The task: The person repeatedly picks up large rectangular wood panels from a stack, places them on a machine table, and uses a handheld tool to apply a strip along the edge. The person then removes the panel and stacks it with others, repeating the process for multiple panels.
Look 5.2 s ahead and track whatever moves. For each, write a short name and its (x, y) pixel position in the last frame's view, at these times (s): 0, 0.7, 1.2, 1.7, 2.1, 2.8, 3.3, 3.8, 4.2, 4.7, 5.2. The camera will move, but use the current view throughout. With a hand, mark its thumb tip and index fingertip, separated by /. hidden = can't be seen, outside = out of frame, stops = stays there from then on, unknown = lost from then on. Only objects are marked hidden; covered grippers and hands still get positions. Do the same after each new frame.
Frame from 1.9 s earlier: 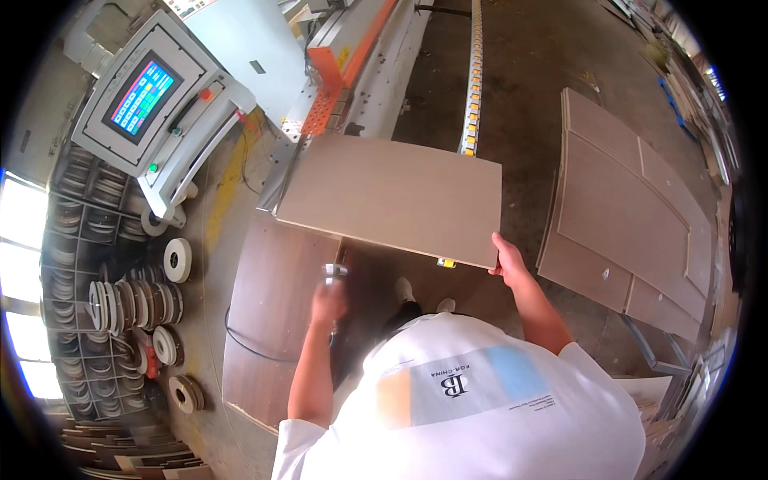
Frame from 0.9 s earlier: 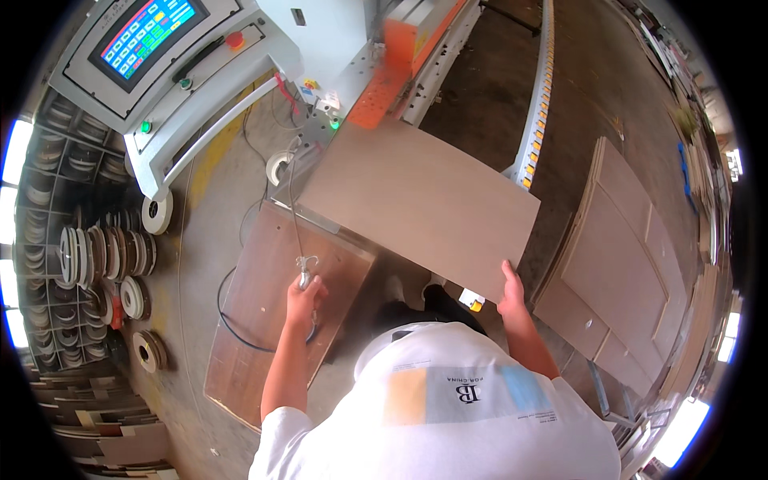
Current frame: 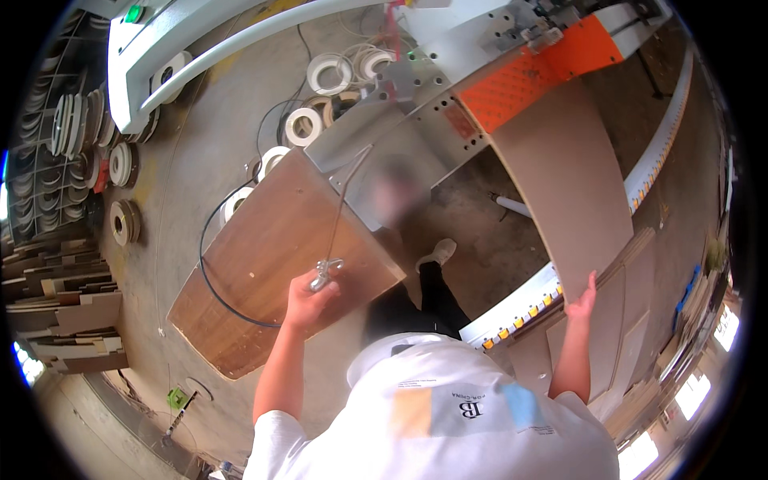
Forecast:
short brown wood panel: (570, 180) (651, 100) (651, 100) (651, 100) (651, 100) (651, 100) (651, 100) (651, 100) (651, 100) hidden hidden
metal air spray gun with hose: (324, 272) (331, 272) (318, 105) (340, 9) hidden hidden hidden hidden hidden hidden hidden
left hand: (337, 283)/(336, 275) (340, 287)/(336, 280) (330, 120)/(336, 96) (360, 30)/(365, 20) (498, 274)/(502, 266) (505, 319)/(502, 309) (571, 302)/(569, 293) (597, 273)/(592, 267) (636, 248)/(632, 248) (644, 283)/(643, 278) (642, 311)/(643, 303)
right hand: (596, 270)/(581, 265) (601, 259)/(591, 259) (525, 344)/(525, 342) (448, 381)/(445, 378) (454, 375)/(450, 371) (479, 377)/(472, 374) (511, 361)/(504, 359) (543, 324)/(540, 323) (596, 311)/(588, 309) (615, 299)/(602, 310) (616, 297)/(602, 309)

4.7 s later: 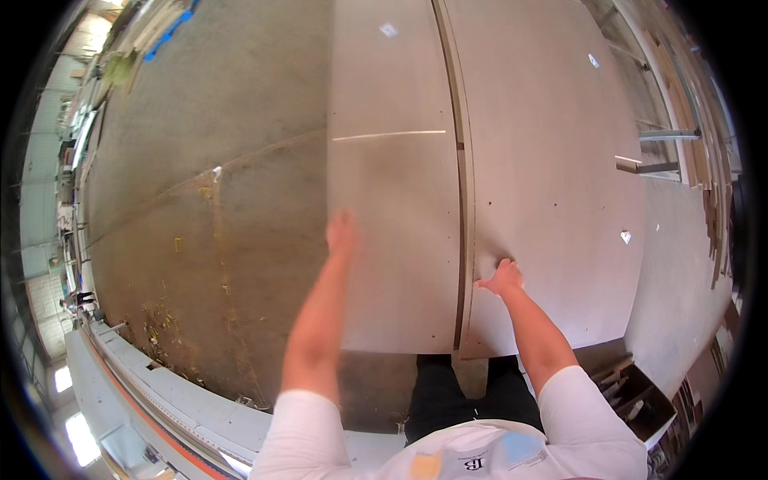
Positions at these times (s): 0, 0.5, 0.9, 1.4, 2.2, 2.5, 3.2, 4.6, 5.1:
long brown labelled panel with drilled holes: (389, 50) (393, 58) (394, 59) (409, 89) (543, 285) (571, 300) (524, 386) (564, 422) (567, 411)
left hand: (352, 216)/(349, 220) (337, 114)/(328, 122) (323, 116)/(321, 125) (356, 177)/(359, 184) (546, 361)/(552, 361) (520, 333)/(523, 328) (556, 428)/(553, 420) outside outside
right hand: (478, 285)/(504, 269) (477, 291)/(506, 277) (477, 290)/(506, 274) (476, 289)/(505, 271) (598, 359)/(589, 358) (645, 365)/(635, 359) (649, 286)/(635, 289) (644, 369)/(635, 361) (652, 373)/(650, 353)

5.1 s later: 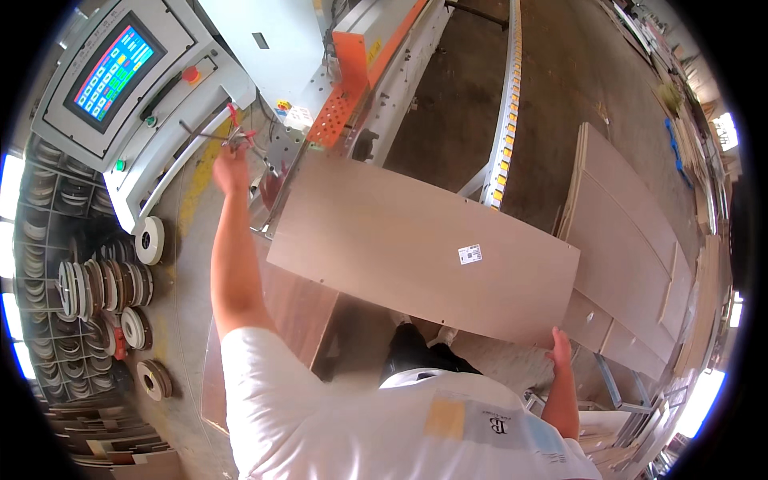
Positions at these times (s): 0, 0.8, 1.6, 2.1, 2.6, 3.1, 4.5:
metal air spray gun with hose: (235, 140) (261, 291) (283, 371) (409, 414) (426, 414) (341, 372) (335, 324)
long brown labelled panel with drilled holes: (432, 250) (442, 259) (467, 270) (464, 269) (455, 265) (465, 270) (441, 259)
left hand: (241, 145)/(233, 150) (269, 293)/(260, 292) (291, 368)/(285, 369) (389, 414)/(376, 403) (410, 417)/(403, 402) (341, 363)/(340, 368) (351, 319)/(347, 308)
right hand: (555, 328)/(556, 328) (554, 322)/(549, 321) (552, 323)/(542, 322) (551, 317)/(540, 321) (552, 309)/(543, 309) (564, 312)/(555, 310) (549, 312)/(536, 309)

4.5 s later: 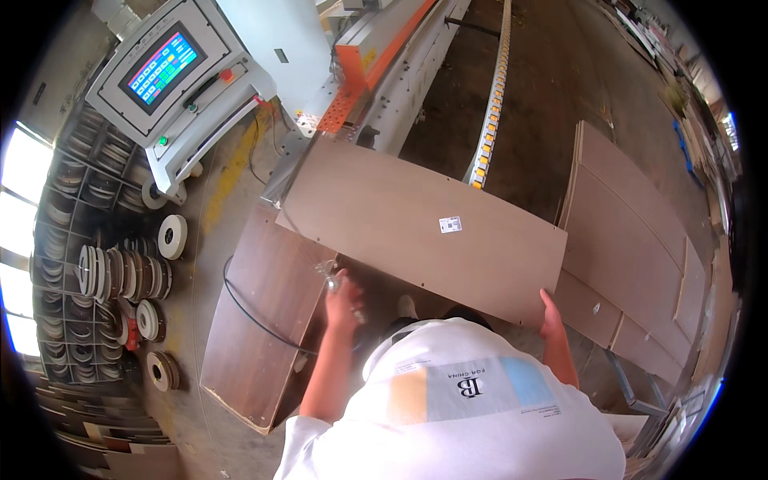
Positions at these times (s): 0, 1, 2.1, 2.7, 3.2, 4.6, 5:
metal air spray gun with hose: (330, 274) (381, 189) (255, 124) hidden hidden hidden hidden
long brown labelled panel with drilled holes: (430, 228) (453, 173) (445, 60) stops
left hand: (347, 279)/(344, 272) (395, 194)/(389, 187) (265, 124)/(259, 124) (461, 192)/(462, 192) (463, 211)/(461, 211) (561, 76)/(557, 79) (575, 67)/(573, 70)
right hand: (544, 290)/(532, 290) (549, 223)/(543, 230) (504, 324)/(501, 334) (508, 328)/(501, 336) (514, 334)/(514, 334) (572, 152)/(570, 159) (588, 119)/(585, 124)

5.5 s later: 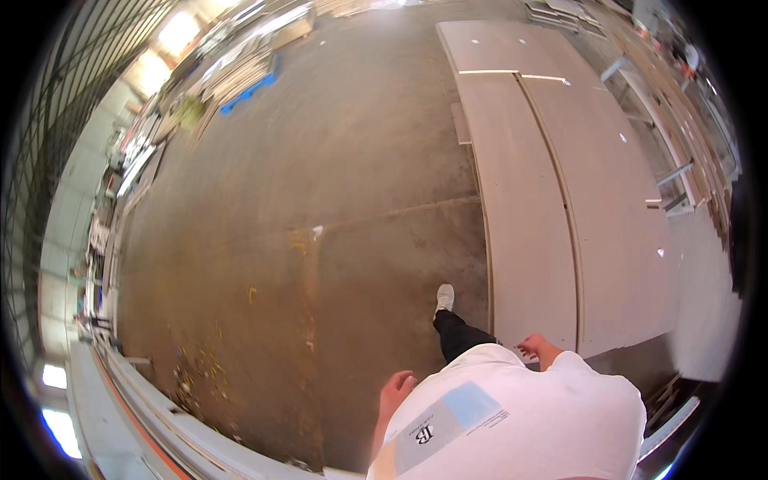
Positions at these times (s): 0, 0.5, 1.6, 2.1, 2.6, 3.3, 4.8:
brown wood panel with white label: (476, 46) (476, 46) (476, 46) (476, 46) (472, 42) (484, 64) (529, 134)
left hand: (412, 379)/(410, 374) (329, 302)/(337, 302) (384, 85)/(386, 89) (432, 44)/(434, 46) (458, 31)/(455, 26) (456, 49)/(459, 47) (454, 61)/(455, 64)
right hand: (516, 344)/(518, 347) (461, 202)/(463, 208) (456, 101)/(455, 106) (454, 91)/(452, 95) (450, 66)/(459, 74) (460, 82)/(467, 91) (518, 83)/(521, 90)

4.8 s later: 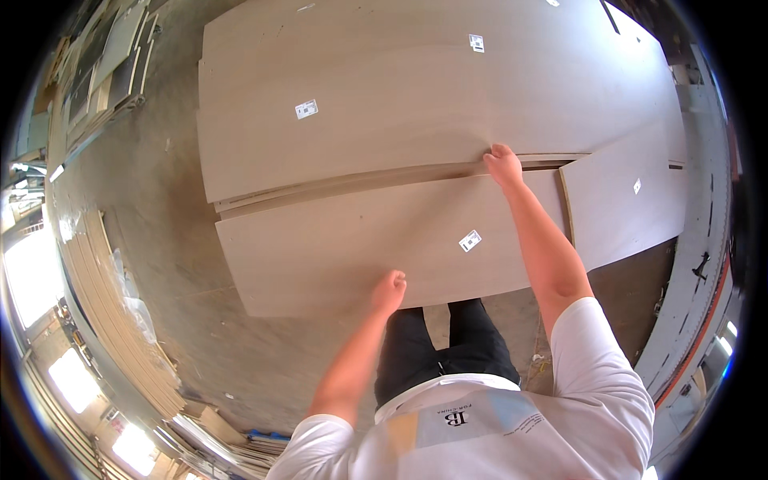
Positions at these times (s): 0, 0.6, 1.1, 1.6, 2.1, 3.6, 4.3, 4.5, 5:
brown wood panel with white label: (330, 118) (320, 121) (324, 176) (367, 240) (384, 269) (681, 291) (696, 273) (699, 265) (695, 249)
left hand: (402, 282)/(402, 277) (405, 286)/(402, 278) (337, 245)/(345, 241) (379, 277)/(392, 269) (366, 238)/(381, 236) (688, 278)/(684, 287) (702, 266)/(700, 267) (705, 256)/(703, 257) (717, 239)/(714, 235)
right hand: (487, 157)/(493, 151) (485, 148)/(488, 161) (475, 246)/(470, 262) (514, 354)/(507, 371) (518, 395)/(508, 406) (643, 383)/(644, 375) (671, 347)/(669, 338) (677, 338)/(674, 330) (679, 322)/(673, 318)

